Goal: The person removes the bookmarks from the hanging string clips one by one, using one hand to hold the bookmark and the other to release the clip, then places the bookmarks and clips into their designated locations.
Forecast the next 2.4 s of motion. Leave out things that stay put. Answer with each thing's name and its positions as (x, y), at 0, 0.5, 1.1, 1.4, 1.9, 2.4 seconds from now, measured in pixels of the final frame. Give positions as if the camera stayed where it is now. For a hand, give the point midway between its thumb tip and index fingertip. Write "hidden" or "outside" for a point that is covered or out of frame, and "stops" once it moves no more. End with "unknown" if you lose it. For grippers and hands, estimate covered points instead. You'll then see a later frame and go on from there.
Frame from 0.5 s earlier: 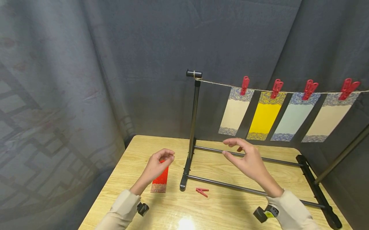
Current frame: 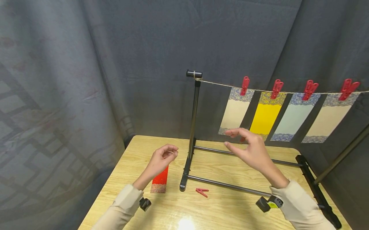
left hand: (179, 154) (181, 149) (186, 141) (188, 138) (192, 134) (195, 129)
right hand: (229, 140) (231, 133) (237, 122) (240, 115) (245, 103) (250, 93)

